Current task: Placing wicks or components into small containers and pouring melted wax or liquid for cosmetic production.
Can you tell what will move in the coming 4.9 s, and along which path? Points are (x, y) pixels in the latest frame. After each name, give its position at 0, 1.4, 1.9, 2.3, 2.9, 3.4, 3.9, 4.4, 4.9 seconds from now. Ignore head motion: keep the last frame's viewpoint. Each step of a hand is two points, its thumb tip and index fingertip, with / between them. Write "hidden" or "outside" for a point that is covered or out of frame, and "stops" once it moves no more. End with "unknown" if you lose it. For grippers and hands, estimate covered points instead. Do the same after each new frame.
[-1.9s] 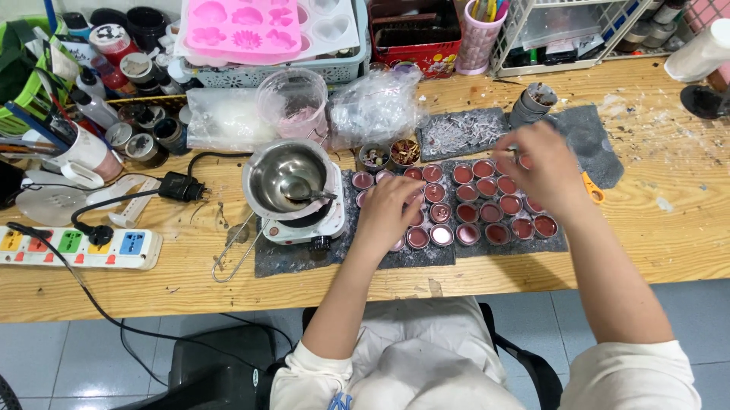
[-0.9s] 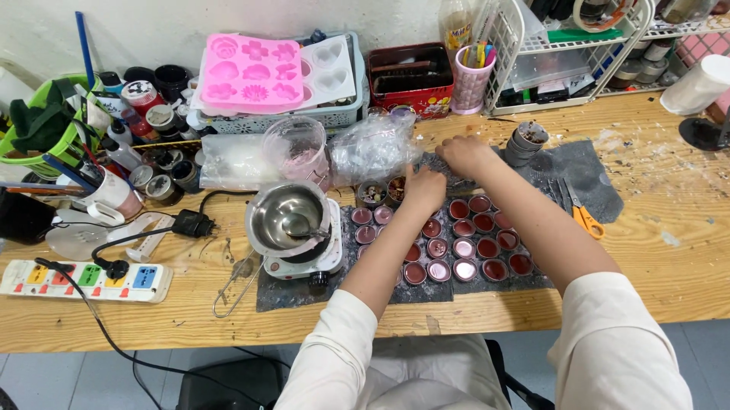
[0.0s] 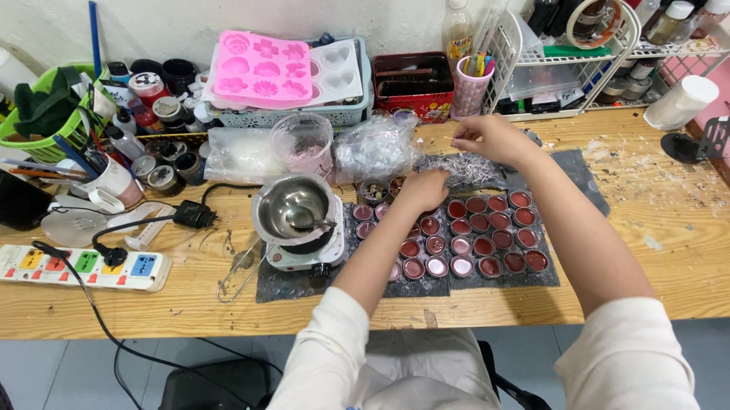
short white candle wick with metal tab: (454, 139) (419, 255) (409, 246) (399, 246) (400, 245) (406, 249) (406, 249) hidden hidden
left hand: (442, 191)/(443, 178) (418, 268)/(414, 258) (398, 257)/(400, 244) (391, 250)/(392, 237) (391, 247)/(393, 234) (393, 233)/(394, 220) (433, 189)/(435, 186) (443, 176)/(442, 176) (440, 181)/(442, 178)
right hand: (457, 145)/(458, 137) (425, 272)/(426, 259) (413, 257)/(415, 249) (405, 253)/(405, 243) (406, 253)/(404, 247) (457, 217)/(456, 209) (467, 167)/(461, 157) (459, 161)/(458, 157) (469, 158)/(466, 149)

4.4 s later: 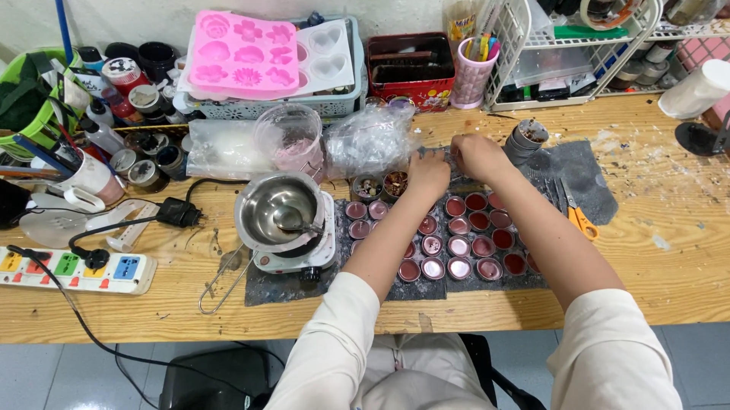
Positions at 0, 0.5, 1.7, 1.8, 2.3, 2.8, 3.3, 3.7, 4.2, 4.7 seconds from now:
short white candle wick with metal tab: hidden (464, 128) (439, 224) (440, 225) (439, 229) (442, 228) (440, 230) (456, 236) stops
left hand: (441, 173)/(441, 172) (438, 178)/(441, 174) (432, 238)/(432, 220) (431, 240)/(433, 222) (432, 242)/(435, 222) (431, 241)/(436, 226) (430, 241)/(434, 226) (435, 247)/(442, 219) (441, 251)/(448, 236) (441, 251)/(446, 237)
right hand: (458, 157)/(457, 152) (469, 153)/(466, 144) (441, 235)/(450, 224) (443, 235)/(455, 224) (446, 234)/(459, 231) (444, 235)/(457, 223) (443, 235)/(445, 228) (465, 245)/(467, 233) (459, 253)/(463, 243) (458, 253)/(461, 242)

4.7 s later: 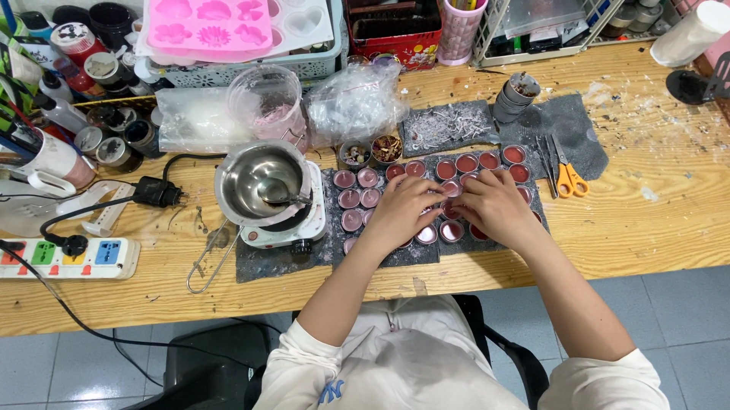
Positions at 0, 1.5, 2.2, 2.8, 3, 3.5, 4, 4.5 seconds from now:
short white candle wick with metal tab: hidden hidden (474, 103) (434, 208) (427, 224) (427, 228) (424, 237) (409, 235)
left hand: (440, 214)/(444, 199) (442, 140)/(445, 139) (445, 145)/(449, 134) (431, 227)/(430, 205) (422, 243)/(423, 222) (418, 252)/(420, 229) (409, 253)/(413, 225) (396, 251)/(400, 236)
right hand: (457, 215)/(459, 204) (469, 136)/(466, 129) (479, 110)/(479, 103) (443, 224)/(438, 213) (431, 239)/(430, 225) (432, 243)/(446, 234) (429, 246)/(442, 238) (410, 242)/(425, 240)

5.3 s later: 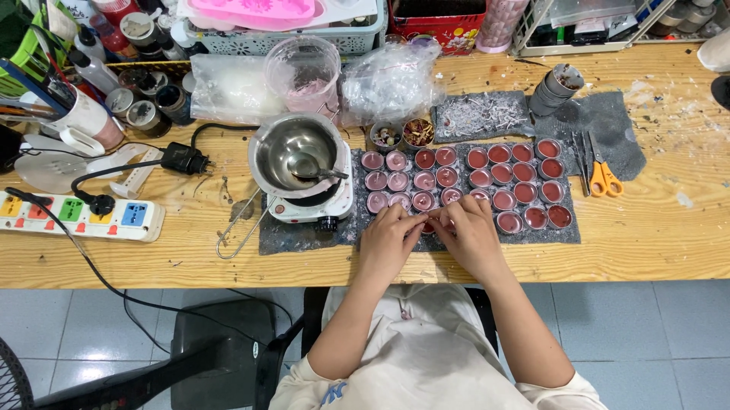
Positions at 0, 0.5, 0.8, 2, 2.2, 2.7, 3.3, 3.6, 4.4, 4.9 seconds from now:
short white candle wick with metal tab: hidden hidden hidden hidden hidden (486, 108) (499, 113) (486, 173) (475, 203) (461, 216)
left hand: (421, 229)/(425, 217) (426, 229)/(429, 217) (449, 194)/(445, 173) (466, 131)/(471, 127) (465, 135)/(472, 128) (466, 139)/(471, 130) (494, 121)/(496, 103) (487, 189)/(488, 161) (464, 213)/(469, 198) (441, 216)/(446, 196)
right hand: (432, 224)/(447, 222) (470, 214)/(491, 216) (526, 147)/(530, 136) (490, 133)/(487, 121) (497, 134)/(486, 121) (496, 123)/(495, 115) (512, 130)/(508, 119) (490, 184)/(492, 174) (482, 215)/(484, 202) (473, 227)/(470, 214)

